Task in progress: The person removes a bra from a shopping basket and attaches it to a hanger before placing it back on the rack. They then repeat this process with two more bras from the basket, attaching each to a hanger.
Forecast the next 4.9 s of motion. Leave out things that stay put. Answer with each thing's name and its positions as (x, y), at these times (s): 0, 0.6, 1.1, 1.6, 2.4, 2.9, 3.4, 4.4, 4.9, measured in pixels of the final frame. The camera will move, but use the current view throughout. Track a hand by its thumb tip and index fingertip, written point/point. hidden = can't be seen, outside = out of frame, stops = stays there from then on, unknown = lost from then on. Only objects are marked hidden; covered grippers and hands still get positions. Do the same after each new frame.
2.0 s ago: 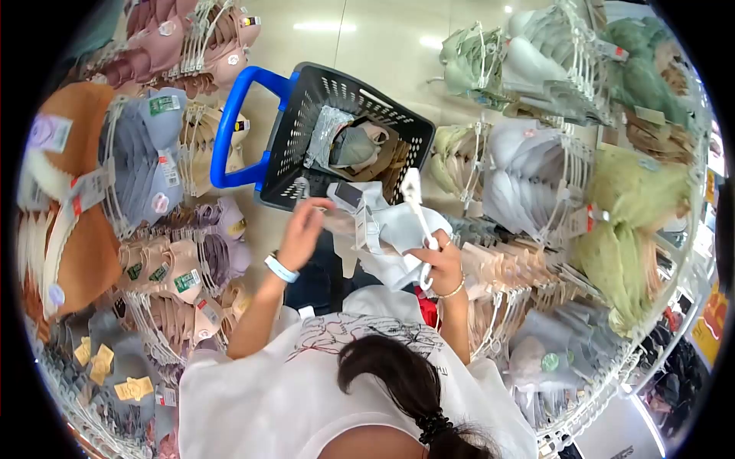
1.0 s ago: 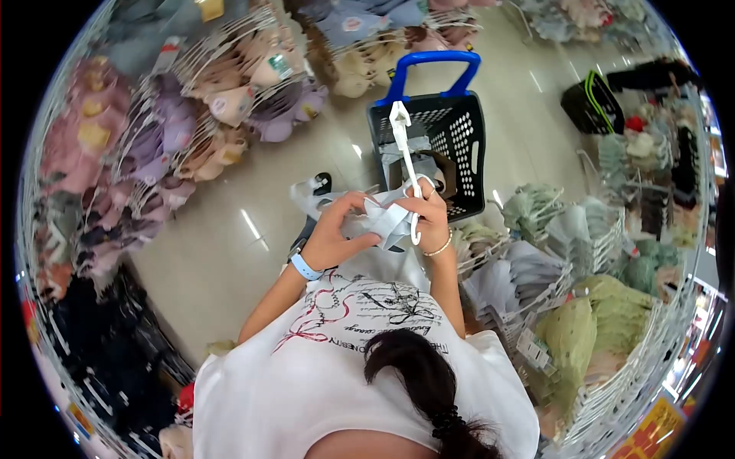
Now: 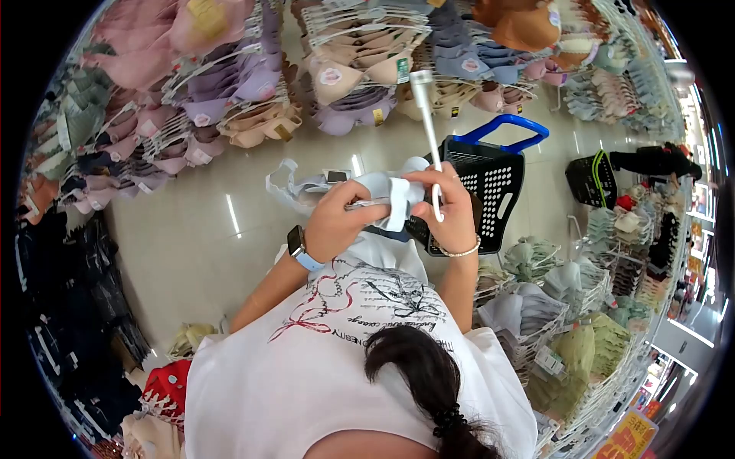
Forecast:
light blue bra: (373, 195) (371, 159) (400, 144) (402, 174) (400, 138) (394, 110) (399, 102) (416, 132) (423, 145)
white plastic clip hanger: (438, 168) (402, 118) (442, 112) (429, 105) (439, 97) (445, 94) (444, 101) (467, 87) (459, 86)
left hand: (367, 217)/(387, 210) (380, 179)/(377, 159) (406, 148)/(402, 139) (391, 154)/(389, 144) (390, 116)/(389, 113) (402, 117)/(400, 114) (403, 115)/(402, 107) (407, 122)/(402, 116) (421, 128)/(416, 116)
right hand: (406, 207)/(415, 186) (384, 152)/(385, 151) (431, 144)/(419, 126) (410, 118)/(412, 128) (409, 114)/(415, 121) (411, 107)/(418, 117) (410, 117)/(420, 124) (436, 99)/(438, 99) (441, 92)/(436, 97)

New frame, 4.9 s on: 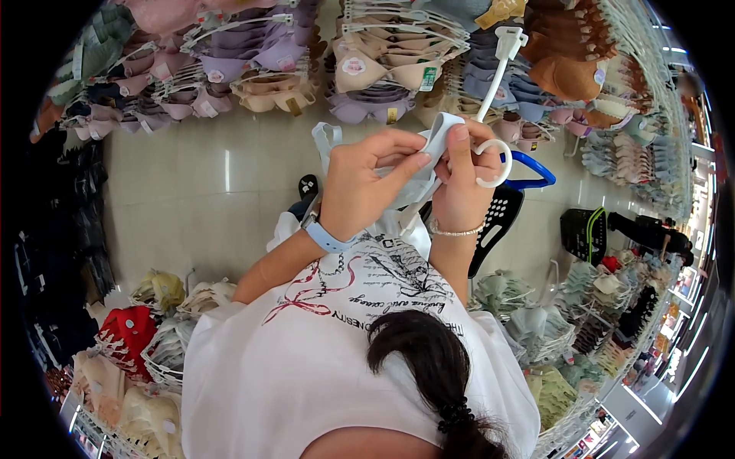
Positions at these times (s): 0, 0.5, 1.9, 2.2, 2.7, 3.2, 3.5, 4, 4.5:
light blue bra: (419, 178) (422, 158) (403, 171) (425, 158) (418, 172) (414, 149) (459, 206) (432, 241) (419, 231)
white plastic clip hanger: (477, 126) (489, 134) (454, 141) (453, 135) (475, 137) (451, 137) (465, 151) (456, 172) (448, 150)
left hand: (423, 159)/(422, 144) (420, 153)/(422, 141) (406, 146)/(420, 124) (405, 148)/(414, 127) (397, 141)/(395, 133) (393, 146)/(392, 139) (397, 149)/(400, 140) (424, 180)/(432, 172) (421, 176)/(432, 179)
right hand: (455, 128)/(449, 130) (470, 140)/(465, 134) (411, 148)/(421, 145) (413, 149)/(420, 145) (432, 147)/(450, 130) (425, 163)/(427, 143) (434, 177)/(442, 168) (433, 194)/(433, 168) (417, 191)/(417, 161)

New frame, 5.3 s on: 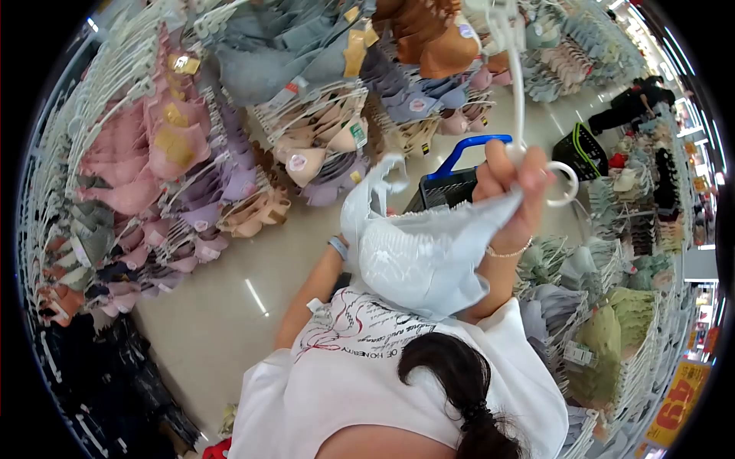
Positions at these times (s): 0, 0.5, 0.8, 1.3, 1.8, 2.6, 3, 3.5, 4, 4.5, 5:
light blue bra: (416, 250) (400, 245) (354, 241) (301, 306) (242, 355) (266, 372) (277, 319) (290, 311) (305, 307) (325, 295) (319, 294)
white plastic clip hanger: (518, 155) (534, 192) (477, 176) (345, 185) (222, 258) (178, 372) (228, 370) (229, 357) (248, 353) (256, 358) (254, 357)
left hand: (364, 207)/(380, 202) (370, 197)/(415, 194) (318, 211)/(358, 199) (252, 327)/(252, 294) (223, 387)/(205, 364) unknown
right hand: (550, 179)/(525, 186) (546, 190)/(533, 185) (496, 162)/(483, 158) (338, 168)/(331, 177) (207, 253)/(217, 259) (174, 382)/(182, 378) (230, 383)/(234, 374) (232, 370)/(236, 362) (251, 368)/(256, 358) (261, 371)/(267, 366) (258, 372)/(265, 366)

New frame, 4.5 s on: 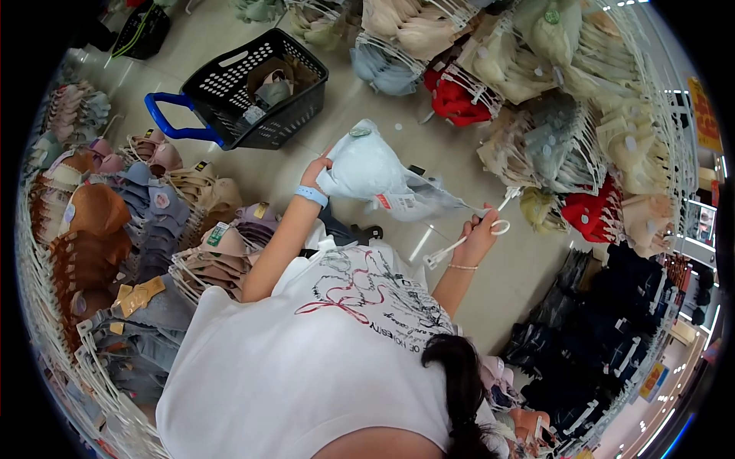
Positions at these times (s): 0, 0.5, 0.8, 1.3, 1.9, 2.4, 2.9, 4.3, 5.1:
light blue bra: (382, 178) (385, 184) (378, 195) (407, 183) (419, 230) (424, 220) (431, 210) (421, 249) (408, 225)
white plastic clip hanger: (482, 220) (483, 223) (467, 214) (445, 203) (469, 211) (452, 207) (446, 192) (398, 190) (430, 98)
left hand: (333, 166)/(344, 144) (326, 164)/(332, 163) (327, 175)/(334, 169) (422, 222)/(435, 202) (448, 213)/(449, 210) (432, 172)/(442, 182) (432, 155)/(441, 160) (429, 192)/(436, 201) (430, 203)/(431, 198)
right hand: (494, 211)/(486, 206) (496, 213)/(486, 208) (456, 207)/(449, 208) (428, 209)/(423, 202) (464, 208)/(453, 199) (471, 197)/(451, 179) (455, 236)/(449, 231) (448, 234)/(448, 219) (452, 193)/(448, 183)

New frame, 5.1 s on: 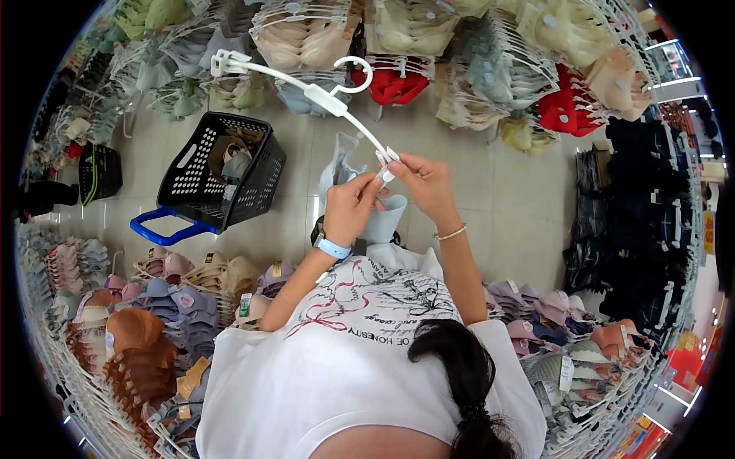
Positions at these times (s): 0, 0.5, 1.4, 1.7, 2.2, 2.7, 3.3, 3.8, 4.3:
light blue bra: (373, 212) (383, 222) (404, 198) (432, 215) (440, 200) (409, 200) (397, 179) (379, 196) (383, 192)
white plastic clip hanger: (326, 100) (332, 110) (332, 151) (429, 159) (499, 155) (458, 164) (439, 174) (411, 179) (435, 185)
left hand: (380, 183)/(382, 179) (385, 190)/(390, 186) (315, 154)/(328, 164) (369, 134)/(394, 154) (386, 138)/(395, 141) (375, 129)/(380, 121) (407, 161)/(402, 149) (374, 158)/(392, 144) (397, 159)/(394, 133)
right hand: (393, 164)/(388, 158) (398, 174)/(390, 170) (433, 189)/(425, 178) (498, 207)/(489, 194) (520, 215)/(514, 206) (491, 208)/(484, 201) (420, 197)/(460, 149) (378, 173)/(386, 161) (416, 170)/(422, 157)

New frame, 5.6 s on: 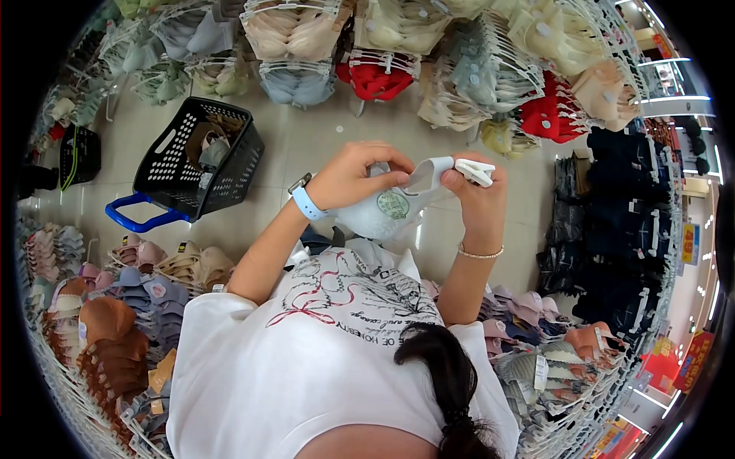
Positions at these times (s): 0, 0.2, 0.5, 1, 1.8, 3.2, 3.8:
light blue bra: (385, 209) (387, 209) (385, 206) (381, 196) (371, 185) (311, 169) (270, 163)
white plastic clip hanger: (471, 174) (467, 172) (476, 166) (452, 170) (458, 159) (369, 146) (315, 122)
left hand: (406, 182)/(410, 170) (404, 184)/(410, 178) (402, 179)/(405, 170) (405, 161)/(406, 156) (408, 178)/(408, 167) (338, 136)/(324, 116) (286, 139)/(302, 129)
right hand: (440, 174)/(446, 159) (437, 172)/(441, 158) (442, 164)/(445, 153) (425, 159)/(432, 154) (429, 143)/(433, 147) (349, 157)/(346, 132) (295, 143)/(286, 123)

